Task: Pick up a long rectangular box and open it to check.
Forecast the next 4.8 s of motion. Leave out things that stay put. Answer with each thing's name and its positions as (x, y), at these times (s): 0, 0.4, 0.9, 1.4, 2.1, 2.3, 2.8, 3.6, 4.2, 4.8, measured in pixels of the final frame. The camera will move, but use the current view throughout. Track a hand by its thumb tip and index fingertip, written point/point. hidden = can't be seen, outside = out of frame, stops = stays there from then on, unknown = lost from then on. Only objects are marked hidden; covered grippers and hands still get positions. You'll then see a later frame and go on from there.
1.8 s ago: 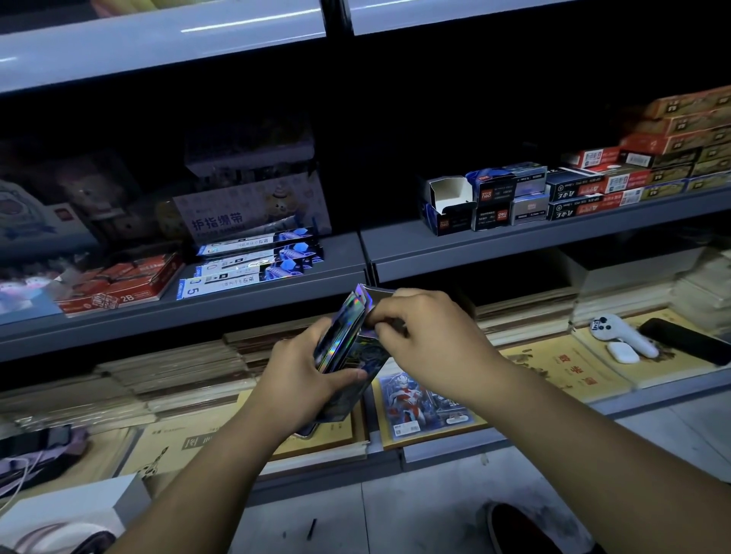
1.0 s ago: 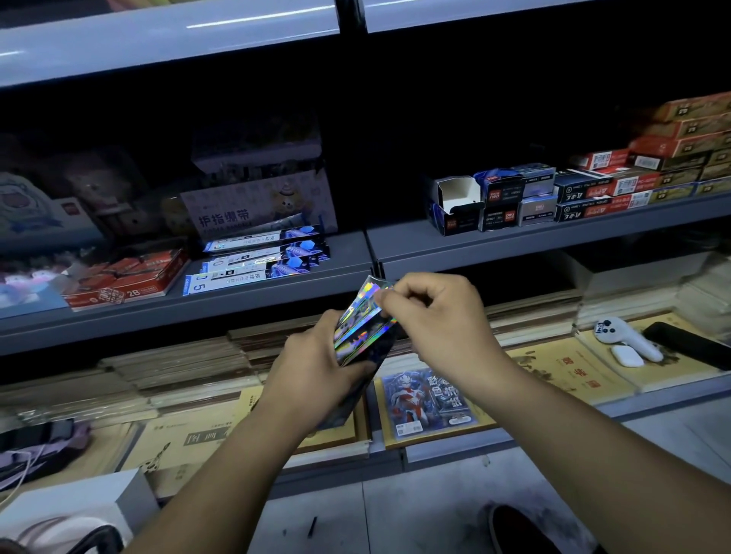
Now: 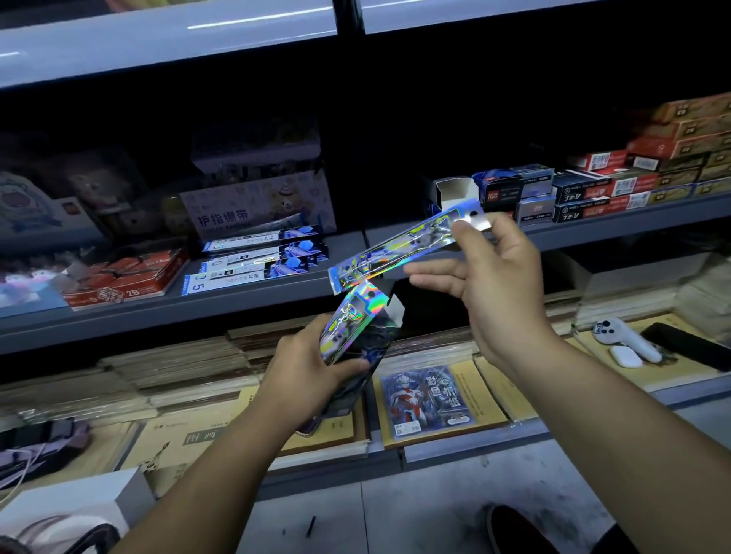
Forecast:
long dark printed pen box: (361, 360) (343, 346) (345, 344) (351, 362) (360, 362) (366, 363) (356, 365) (361, 375) (354, 359) (347, 350)
bunch of holographic pen packets: (348, 323) (303, 308) (311, 310) (332, 320) (346, 331) (347, 334) (335, 324) (341, 343) (324, 323) (312, 319)
holographic pen packet: (405, 247) (427, 249) (412, 259) (376, 316) hidden hidden hidden hidden hidden hidden
holographic pen packet: hidden hidden hidden hidden hidden hidden hidden (366, 306) (421, 254) (433, 258)
left hand: (367, 361)/(349, 327) (347, 358)/(332, 331) (349, 364)/(335, 334) (356, 373)/(338, 345) (362, 383)/(354, 351) (357, 387)/(353, 357) (361, 376)/(349, 351) (370, 374)/(357, 343) (356, 367)/(344, 336) (352, 364)/(339, 334)
right hand: (458, 221)/(460, 225) (456, 231)/(474, 225) (448, 237)/(458, 236) (368, 330)/(378, 338) (380, 358)/(379, 373) (360, 379)/(347, 348) (355, 339)/(367, 355) (386, 276)/(398, 295) (467, 218)/(463, 228) (482, 221)/(477, 231)

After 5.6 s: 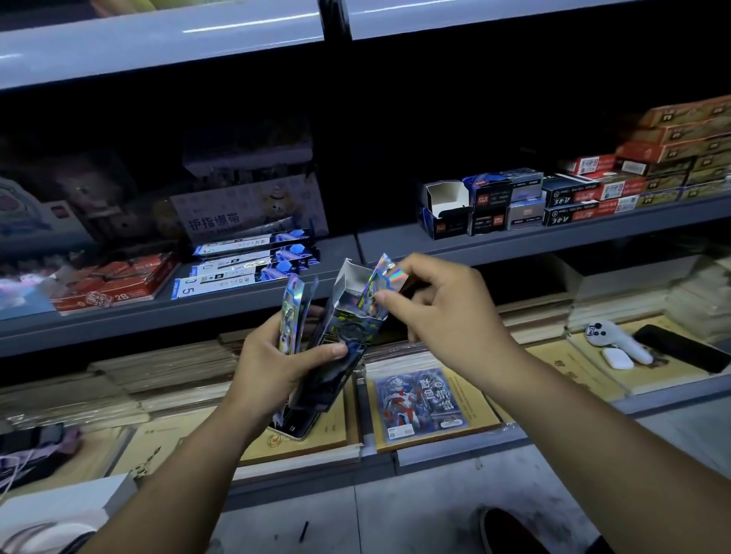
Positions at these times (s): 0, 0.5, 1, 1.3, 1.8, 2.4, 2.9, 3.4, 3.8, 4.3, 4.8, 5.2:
long dark printed pen box: (339, 343) (343, 344) (347, 343) (350, 340) (353, 346) (356, 342) (344, 362) (345, 364) (345, 366) (365, 352) (341, 347) (331, 342)
bunch of holographic pen packets: (295, 315) (305, 317) (311, 316) (314, 317) (320, 321) (323, 324) (327, 321) (329, 331) (328, 334) (329, 346) (309, 320) (301, 315)
holographic pen packet: (382, 286) (377, 306) (389, 306) (382, 306) (389, 312) hidden hidden hidden hidden hidden hidden hidden
holographic pen packet: hidden hidden hidden hidden hidden hidden hidden hidden hidden (360, 307) (421, 250) (427, 252)
left hand: (342, 356)/(323, 322) (348, 360)/(330, 328) (352, 356)/(330, 316) (353, 354)/(330, 316) (353, 358)/(334, 318) (356, 361)/(338, 325) (359, 356)/(341, 324) (362, 358)/(343, 335) (358, 363)/(347, 339) (366, 362)/(349, 337) (341, 351)/(324, 327) (337, 347)/(321, 325)
right hand: (379, 293)/(389, 296) (384, 297)/(386, 311) (402, 306)/(385, 312) (396, 303)/(383, 312) (387, 314)/(378, 325) (366, 352)/(354, 331) (364, 310)/(367, 305) (352, 317)/(362, 307) (343, 324)/(349, 308) (384, 279)/(395, 300) (454, 239)/(462, 237) (454, 240)/(463, 240)

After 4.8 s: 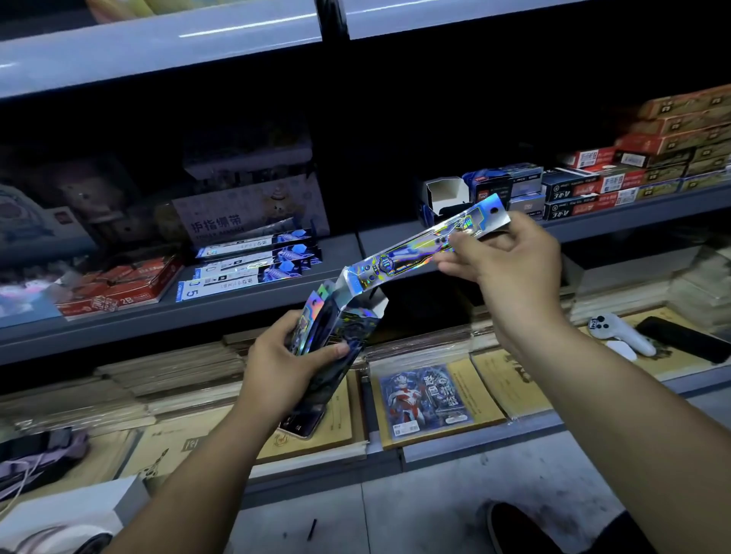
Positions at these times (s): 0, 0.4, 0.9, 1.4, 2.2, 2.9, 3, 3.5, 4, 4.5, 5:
long dark printed pen box: (345, 345) (335, 340) (348, 339) (354, 342) (362, 343) (369, 347) (371, 347) (354, 359) (367, 349) (372, 340) (354, 343)
bunch of holographic pen packets: (313, 320) (305, 315) (319, 315) (329, 319) (332, 321) (339, 328) (339, 327) (332, 323) (342, 332) (336, 330) (318, 321)
holographic pen packet: (423, 247) (428, 249) (380, 292) (385, 298) hidden hidden hidden hidden hidden hidden hidden
holographic pen packet: hidden hidden hidden hidden hidden hidden hidden hidden hidden (380, 289) (399, 271)
left hand: (345, 349)/(328, 326) (342, 345)/(325, 324) (351, 353)/(334, 323) (360, 354)/(342, 321) (364, 357)/(344, 318) (366, 365)/(351, 321) (365, 366)/(352, 322) (362, 360)/(347, 327) (368, 365)/(353, 322) (361, 361)/(342, 321) (351, 351)/(333, 322)
right hand: (456, 235)/(463, 233) (455, 236)/(464, 236) (384, 295)/(395, 293) (386, 295)/(387, 300) (387, 314)/(388, 323) (354, 378)/(348, 335) (354, 375)/(351, 335) (363, 313)/(364, 317) (384, 300)/(381, 318) (411, 262)/(415, 283) (427, 244)/(424, 250)

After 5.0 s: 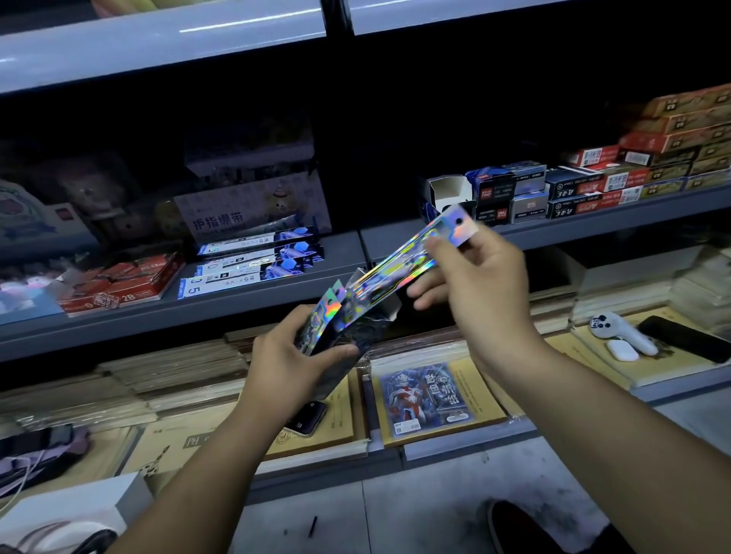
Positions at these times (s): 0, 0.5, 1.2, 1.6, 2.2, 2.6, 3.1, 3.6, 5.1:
long dark printed pen box: (356, 340) (342, 342) (361, 343) (365, 338) (376, 342) (358, 355) (365, 341) (373, 337) (343, 340)
bunch of holographic pen packets: (321, 319) (309, 321) (330, 326) (334, 329) (345, 331) (335, 327) (339, 327) (344, 332) hidden
holographic pen packet: (402, 268) (419, 253) (385, 307) (391, 324) hidden hidden hidden hidden hidden
holographic pen packet: hidden hidden hidden hidden hidden hidden hidden (374, 306) (418, 252)
left hand: (353, 349)/(335, 320) (345, 349)/(331, 323) (363, 357)/(346, 322) (365, 360)/(347, 323) (367, 366)/(362, 339) (368, 357)/(354, 334) (368, 355)/(353, 320) (370, 355)/(354, 310) (343, 348)/(330, 319)
right hand: (431, 241)/(428, 248) (451, 229)/(446, 238) (388, 310)/(403, 318) (387, 337)/(384, 350) (359, 366)/(361, 338) (358, 333)/(369, 326) (367, 302)/(371, 309) (365, 313)/(397, 299) (449, 237)/(462, 233)

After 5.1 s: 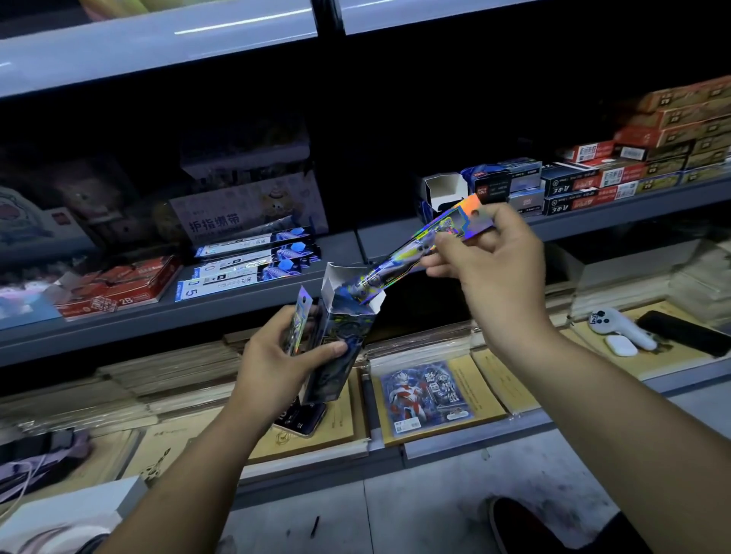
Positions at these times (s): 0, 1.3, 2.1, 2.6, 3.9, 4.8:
long dark printed pen box: (340, 339) (363, 341) (361, 349) (366, 342) (371, 315) (340, 349)
holographic pen packet: (413, 250) (390, 310) hidden hidden hidden hidden
holographic pen packet: (299, 320) (323, 333) (329, 335) (336, 340) (340, 328) (400, 261)
left hand: (340, 348)/(327, 319) (362, 363)/(346, 324) (365, 366)/(352, 327) (366, 371)/(353, 332) (361, 352)/(351, 323) (345, 357)/(334, 329)
right hand: (444, 235)/(457, 231) (386, 307)/(374, 307) (383, 320)/(374, 330) (379, 342)/(365, 357) (337, 333)/(353, 354) (421, 249)/(425, 246)

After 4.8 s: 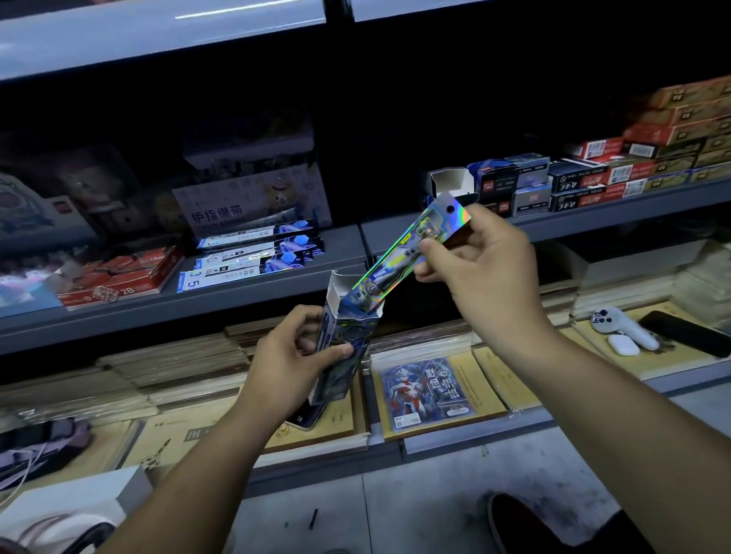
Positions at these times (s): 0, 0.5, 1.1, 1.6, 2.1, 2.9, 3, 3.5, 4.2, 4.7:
long dark printed pen box: (343, 343) (352, 346) (359, 350) (359, 350) (359, 354) (367, 353) (369, 352) (373, 357) (380, 364) (375, 358)
holographic pen packet: (405, 255) (400, 263) (383, 264) (389, 257) (392, 261) (379, 294) (380, 294) (390, 318) hidden hidden
left hand: (347, 351)/(337, 322) (356, 357)/(342, 322) (360, 359)/(349, 323) (363, 358)/(350, 323) (363, 363)/(348, 326) (373, 368)/(359, 326) (374, 369)/(358, 325) (377, 376)/(365, 333) (389, 382)/(386, 342) (380, 370)/(370, 333)
right hand: (427, 243)/(431, 240) (422, 244)/(419, 230) (410, 244)/(407, 237) (415, 241)/(415, 233) (415, 246)/(420, 241) (385, 289)/(393, 288) (388, 288)/(398, 289) (390, 315)/(389, 319) (388, 388)/(386, 384) (379, 344)/(370, 320)

